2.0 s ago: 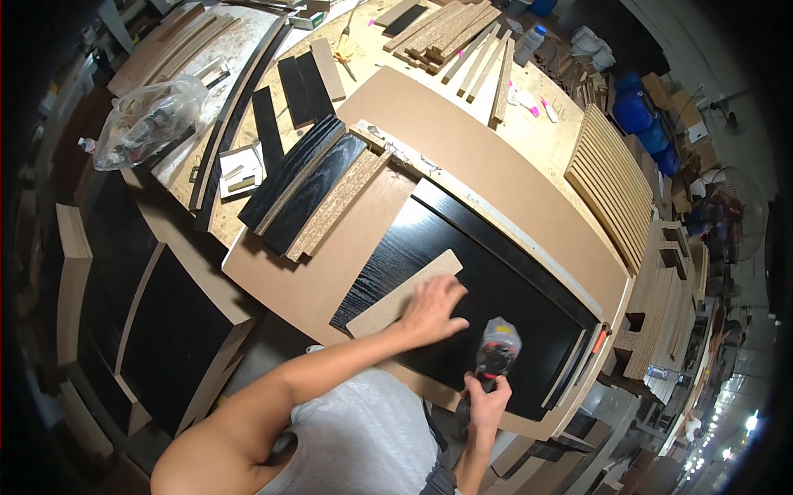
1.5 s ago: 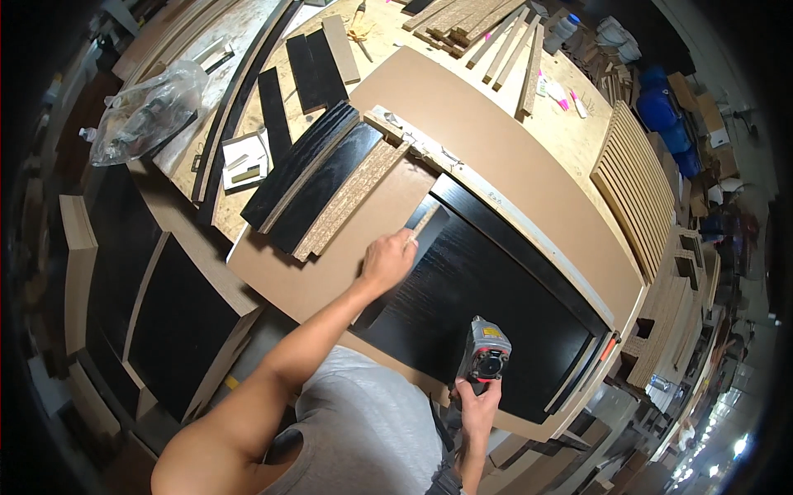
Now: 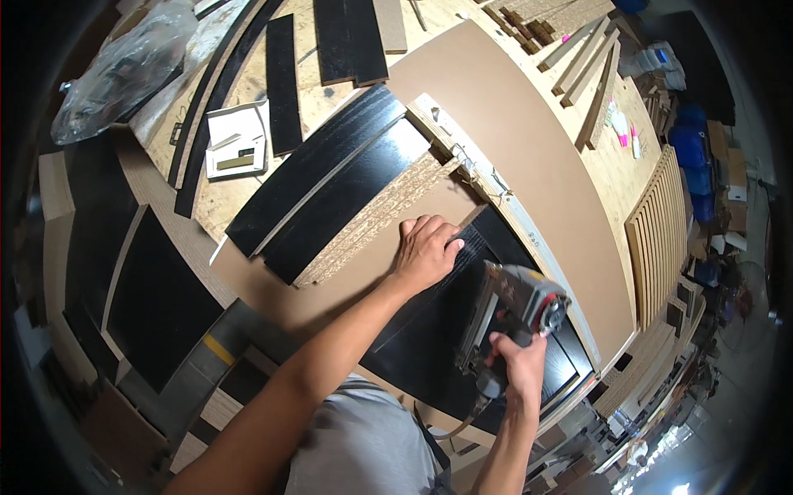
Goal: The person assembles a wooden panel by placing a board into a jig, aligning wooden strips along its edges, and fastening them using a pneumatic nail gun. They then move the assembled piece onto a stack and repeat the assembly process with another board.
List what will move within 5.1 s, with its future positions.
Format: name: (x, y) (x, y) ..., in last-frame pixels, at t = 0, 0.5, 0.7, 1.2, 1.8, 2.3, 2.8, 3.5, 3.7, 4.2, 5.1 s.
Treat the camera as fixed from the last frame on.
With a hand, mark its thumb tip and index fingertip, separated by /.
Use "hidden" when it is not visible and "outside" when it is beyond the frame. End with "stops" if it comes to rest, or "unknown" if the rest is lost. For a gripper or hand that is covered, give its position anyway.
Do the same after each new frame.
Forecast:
grey and red pneumatic nail gun: (514, 317) (507, 291) (507, 289) (488, 338) (447, 386) (454, 376) (457, 341) (431, 371) (420, 376) (409, 369) (512, 437)
short black wooden strip with tan back: (431, 285) (434, 287) (434, 287) (428, 287) (411, 300) (416, 298) (415, 296) stops
left hand: (458, 243)/(456, 233) (458, 241)/(455, 233) (459, 241)/(456, 233) (450, 250)/(447, 235) (374, 330)/(366, 319) (371, 328)/(367, 322) (370, 330)/(365, 324) (371, 325)/(366, 319) (372, 326)/(366, 320) (373, 327)/(367, 321) (338, 296)/(331, 291)
right hand: (493, 335)/(500, 319) (490, 315)/(491, 302) (490, 313)/(491, 300) (470, 363)/(472, 363) (431, 408)/(435, 406) (436, 402)/(440, 393) (441, 369)/(442, 353) (422, 395)/(426, 401) (413, 401)/(416, 406) (401, 395)/(411, 396) (491, 439)/(495, 437)

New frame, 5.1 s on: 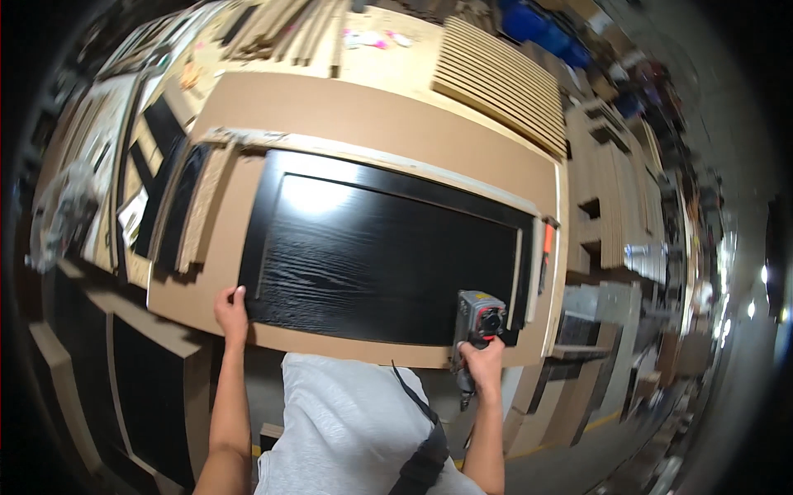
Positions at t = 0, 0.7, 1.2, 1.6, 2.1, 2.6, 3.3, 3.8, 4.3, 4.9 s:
grey and red pneumatic nail gun: (478, 324) (543, 318) (540, 318) (542, 323) (542, 323) (542, 323) (542, 323) (542, 323) (542, 323) hidden
left hand: (238, 289)/(235, 291) (226, 285)/(216, 286) (230, 279)/(220, 280) (260, 271)/(232, 257) (441, 330)/(446, 309) (495, 419)/(495, 408) (469, 366)/(463, 362) (548, 376)/(542, 372) (551, 354)/(545, 348) (558, 358)/(554, 348)
right hand: (463, 344)/(469, 341) (528, 331)/(544, 326) (512, 350)/(529, 343) (430, 423)/(437, 423) (385, 449)/(381, 448) (437, 470)/(433, 467) (431, 460)/(424, 457) (475, 460)/(469, 457) (503, 454)/(497, 455) (540, 362)/(539, 354)

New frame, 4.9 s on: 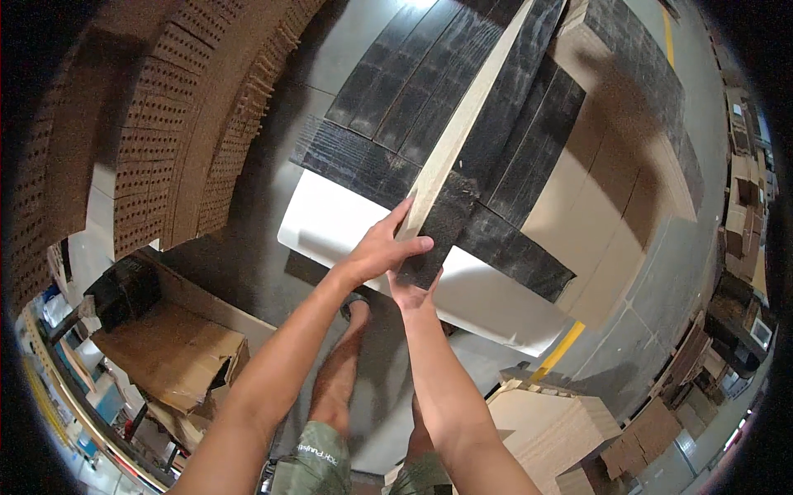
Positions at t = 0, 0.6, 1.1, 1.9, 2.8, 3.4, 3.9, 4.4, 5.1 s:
bundle of long black wooden strips: (477, 130) (496, 174) (459, 226) (462, 234) (458, 278) (463, 284) (464, 331) outside outside
left hand: (428, 241)/(412, 199) (471, 330)/(437, 281) (464, 368)/(438, 319) (517, 208)/(476, 153) (475, 173)/(438, 146) (483, 121)/(485, 94) (408, 201)/(423, 176) (244, 446)/(264, 415) (107, 482)/(116, 478)
right hand: (437, 242)/(418, 224) (458, 301)/(444, 284) (447, 353)/(435, 344) (446, 356)/(433, 346) (482, 405)/(471, 395) (483, 399)/(473, 385) (506, 417)/(496, 409) unknown

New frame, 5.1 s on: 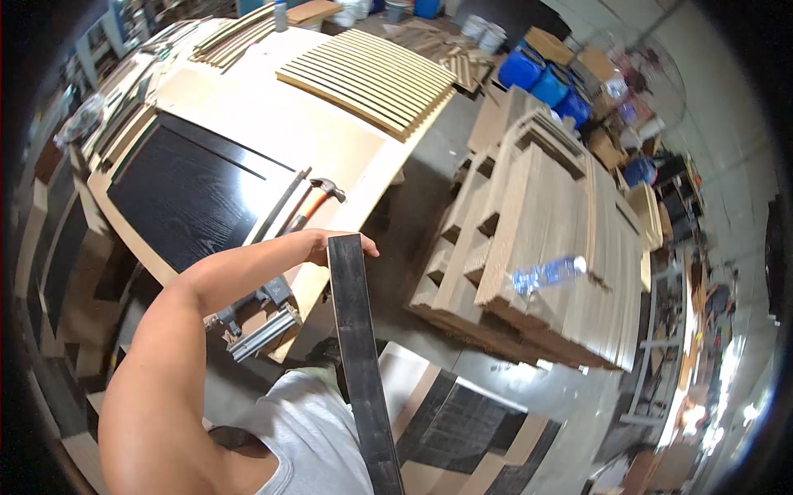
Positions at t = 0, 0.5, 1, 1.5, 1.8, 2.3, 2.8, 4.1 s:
bundle of long black wooden strips: (363, 371) (375, 306) (399, 255) (399, 233) (383, 206) (350, 153) (320, 130) (260, 100)
left hand: (374, 252)/(369, 263) (342, 188)/(344, 199) (365, 136)/(360, 155) (350, 129)/(348, 148) (284, 125)/(298, 138) (405, 176)/(362, 185) (372, 136)/(331, 153) (316, 314)/(309, 318)

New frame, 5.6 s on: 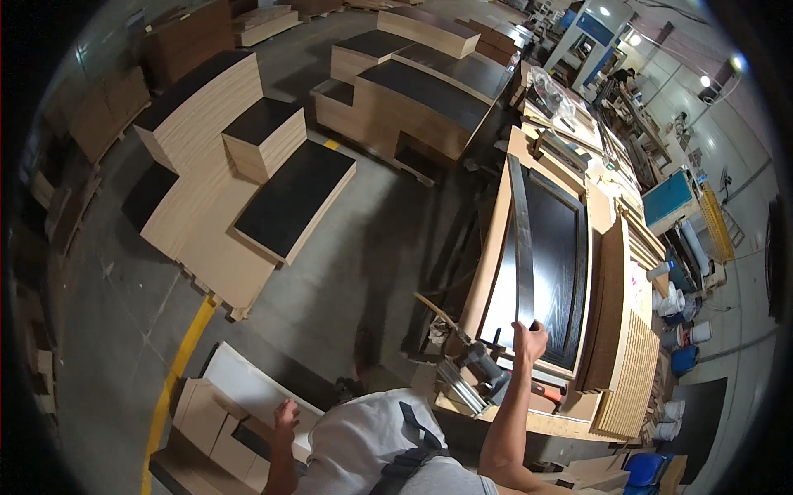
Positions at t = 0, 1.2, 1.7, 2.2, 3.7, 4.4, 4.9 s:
long black wooden strip: (523, 241) (509, 243) (501, 250) (506, 248) (493, 243) (499, 255) (500, 251)
left hand: (289, 401)/(289, 401) (356, 188)/(352, 192) (482, 229)/(500, 224) (490, 264)/(509, 271) (510, 175)/(506, 175) (525, 190)/(534, 181) (480, 293)/(500, 305)
right hand: (515, 325)/(532, 324) (474, 319)/(495, 336) (475, 342)/(472, 356) (478, 329)/(470, 348) (464, 360)/(455, 358) (472, 348)/(458, 347) (474, 343)/(462, 354)

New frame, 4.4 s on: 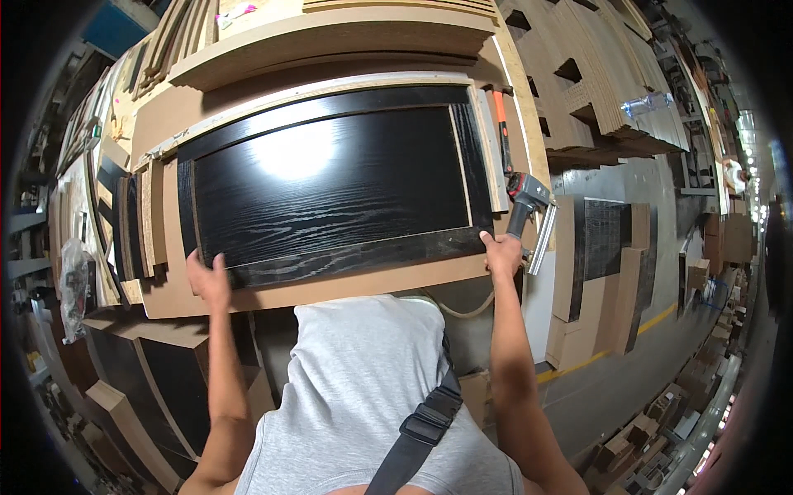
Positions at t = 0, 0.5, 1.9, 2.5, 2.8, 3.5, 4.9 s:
grey and red pneumatic nail gun: (527, 207) (527, 207) (508, 258) (502, 256) (452, 266) (427, 267) (303, 278)
long black wooden strip: (357, 257) (350, 259) (332, 267) (328, 267) (321, 267) (311, 268) (289, 268)
left hand: (220, 259)/(197, 253) (427, 261)/(424, 226) (433, 263)/(430, 229) (431, 262)/(430, 226) (374, 271)/(372, 236) (359, 274)/(355, 239) (270, 287)/(261, 255)
right hand: (483, 233)/(488, 249) (479, 236)/(492, 240) (503, 285)/(501, 272) (498, 281)/(496, 270) (456, 295)/(454, 287) (430, 298)/(427, 289) (320, 309)/(316, 300)

